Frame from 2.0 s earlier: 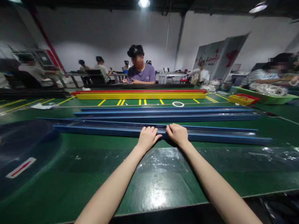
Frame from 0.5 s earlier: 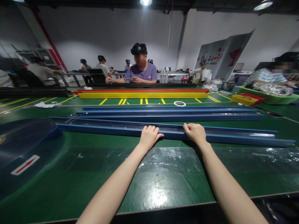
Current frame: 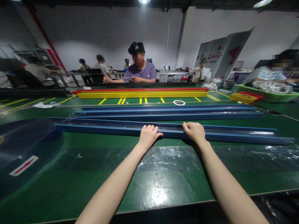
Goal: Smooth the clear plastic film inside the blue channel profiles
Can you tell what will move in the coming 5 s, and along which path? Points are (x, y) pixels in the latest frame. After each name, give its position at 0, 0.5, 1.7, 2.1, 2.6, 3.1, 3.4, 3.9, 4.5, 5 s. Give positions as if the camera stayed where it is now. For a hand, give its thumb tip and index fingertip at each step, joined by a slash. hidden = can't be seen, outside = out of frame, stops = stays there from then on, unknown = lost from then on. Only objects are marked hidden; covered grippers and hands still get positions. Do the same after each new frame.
long blue channel profile lined with clear film: (174, 131) (174, 131) (174, 131) (180, 131) stops
right hand: (183, 123)/(185, 130) (182, 124)/(185, 131) (171, 124)/(173, 129) (182, 123)/(183, 129) (181, 123)/(183, 129) (181, 123)/(184, 130) (182, 123)/(183, 130) (181, 123)/(184, 130) (182, 123)/(184, 129) (168, 124)/(170, 130)

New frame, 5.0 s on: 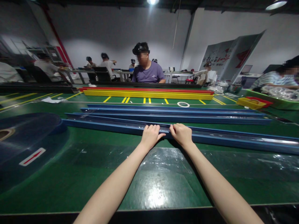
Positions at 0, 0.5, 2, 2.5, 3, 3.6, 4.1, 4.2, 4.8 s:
long blue channel profile lined with clear film: (186, 134) (187, 134) (195, 134) stops
right hand: (172, 126)/(174, 131) (171, 125)/(173, 130) (189, 125)/(190, 132) (188, 125)/(190, 132) stops

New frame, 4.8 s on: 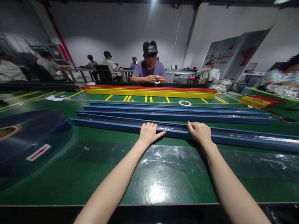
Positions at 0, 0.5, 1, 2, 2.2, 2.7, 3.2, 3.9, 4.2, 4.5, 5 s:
long blue channel profile lined with clear film: (197, 133) (196, 133) (198, 133) (206, 135) stops
right hand: (188, 123)/(190, 130) (168, 123)/(170, 128) (173, 123)/(175, 128) (182, 124)/(183, 131) stops

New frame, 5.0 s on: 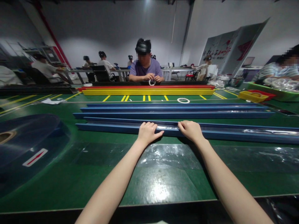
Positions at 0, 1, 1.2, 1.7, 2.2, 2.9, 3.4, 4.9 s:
long blue channel profile lined with clear film: (204, 131) (191, 130) (189, 130) (188, 130) (190, 130) stops
left hand: (163, 131)/(156, 130) (141, 132)/(136, 129) (136, 133)/(135, 128) (137, 133)/(136, 127) (137, 133)/(132, 129) (138, 132)/(132, 129) (137, 133)/(132, 128) (137, 133)/(134, 127)
right hand: (178, 123)/(181, 129) (158, 123)/(162, 129) (155, 122)/(159, 128) (154, 123)/(159, 129) (155, 124)/(159, 130) (155, 124)/(159, 130) (155, 124)/(159, 130) (148, 130)/(145, 128)

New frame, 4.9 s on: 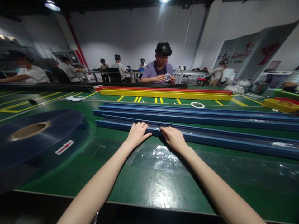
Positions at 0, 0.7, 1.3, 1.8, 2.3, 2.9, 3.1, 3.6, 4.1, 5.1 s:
long blue channel profile lined with clear film: (210, 138) (216, 139) (218, 140) (218, 141) (217, 142) (219, 144) (220, 145) (221, 144) (218, 144) (212, 146)
left hand: (151, 134)/(148, 128) (153, 134)/(150, 130) (154, 136)/(150, 132) (154, 136)/(150, 132) (154, 138)/(152, 131) (155, 139)/(149, 136) (155, 139)/(150, 135) (155, 139)/(150, 135) (156, 139)/(150, 136) (148, 130)/(142, 137)
right hand: (163, 133)/(160, 130) (169, 135)/(160, 130) (183, 138)/(175, 136) (165, 138)/(163, 133) (169, 138)/(166, 138) (181, 143)/(180, 143) (176, 142)/(176, 142) (174, 136)/(176, 139) (164, 141)/(165, 139) (170, 141)/(175, 145)

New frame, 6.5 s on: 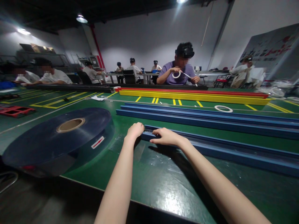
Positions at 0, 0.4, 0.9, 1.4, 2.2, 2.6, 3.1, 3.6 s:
long blue channel profile lined with clear film: (234, 154) (234, 153) (258, 157) (281, 163) (278, 153) (248, 147) (238, 144) (232, 137)
left hand: (142, 127)/(144, 130) (140, 125)/(141, 129) (181, 133)/(179, 130) (219, 147)/(204, 138) (183, 129)/(180, 127) (158, 123)/(158, 121) (151, 121)/(152, 119) (149, 118)/(150, 113)
right hand: (151, 141)/(152, 138) (152, 136)/(149, 133) (205, 132)/(203, 135) (231, 132)/(228, 137) (232, 137)/(229, 138) (232, 138)/(227, 137) (231, 139)/(226, 135) (227, 134)/(222, 128)

